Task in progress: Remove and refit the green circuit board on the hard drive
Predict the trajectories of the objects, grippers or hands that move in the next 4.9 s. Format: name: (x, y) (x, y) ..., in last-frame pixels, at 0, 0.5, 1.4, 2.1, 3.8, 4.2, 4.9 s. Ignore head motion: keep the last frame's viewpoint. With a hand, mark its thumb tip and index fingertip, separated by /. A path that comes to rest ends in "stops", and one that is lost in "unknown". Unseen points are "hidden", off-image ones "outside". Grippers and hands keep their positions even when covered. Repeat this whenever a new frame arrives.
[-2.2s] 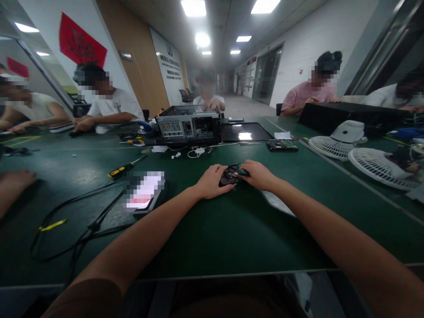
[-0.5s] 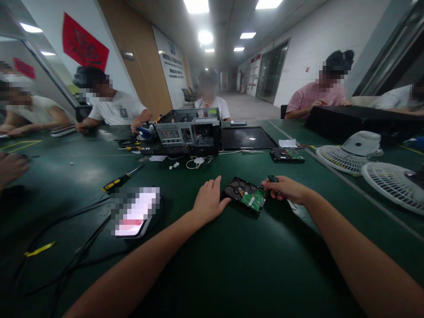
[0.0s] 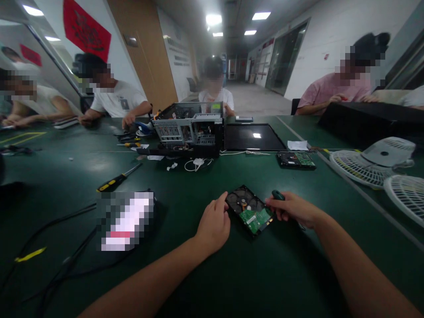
black hard drive with green circuit board: (249, 210) (249, 207) (247, 207) (248, 208) (256, 185) (255, 185) (252, 181)
green-handled screwdriver: (280, 198) (279, 194) (273, 201) (273, 200) hidden (280, 158) (263, 160)
left hand: (228, 212)/(228, 192) (230, 214)/(231, 196) (256, 241)/(238, 191) (257, 232)/(245, 194) (256, 206)/(252, 176) (257, 204)/(247, 177) (250, 199)/(245, 177)
right hand: (264, 201)/(272, 207) (263, 195)/(270, 205) (259, 205)/(268, 218) (261, 204)/(266, 215) unknown

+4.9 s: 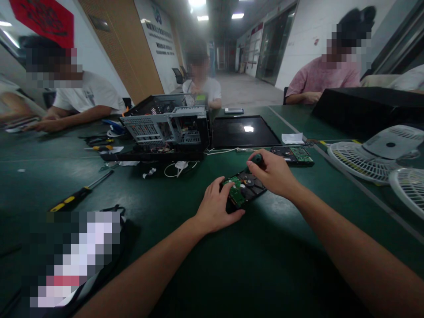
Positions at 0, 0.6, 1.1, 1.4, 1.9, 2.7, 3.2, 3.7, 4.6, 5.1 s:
black hard drive with green circuit board: (243, 188) (242, 189) (246, 191) (250, 194) stops
left hand: (241, 211)/(234, 183) (243, 210)/(234, 183) (240, 211)/(237, 185) (240, 214)/(239, 187) (238, 203)/(239, 187) stops
right hand: (249, 162)/(250, 162) (249, 162)/(249, 162) (246, 164)/(242, 152) (249, 165)/(243, 149) (251, 163)/(244, 148) (249, 163)/(245, 152) (252, 161)/(251, 149) (252, 163)/(252, 155) (255, 165)/(253, 157) (253, 164)/(254, 151)

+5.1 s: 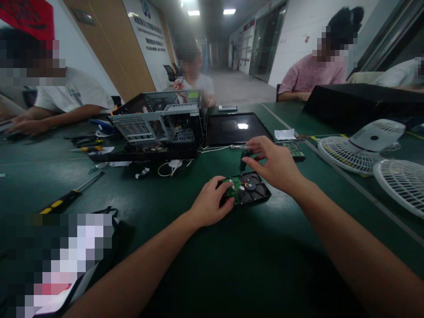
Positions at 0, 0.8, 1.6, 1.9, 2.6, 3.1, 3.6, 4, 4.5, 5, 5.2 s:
left hand: (232, 200)/(234, 184) (232, 200)/(233, 184) (232, 200)/(233, 184) (231, 200)/(233, 184) (232, 199)/(233, 184) (229, 197)/(233, 184) (228, 195)/(227, 180) (219, 188)/(221, 184) (223, 188)/(222, 187) stops

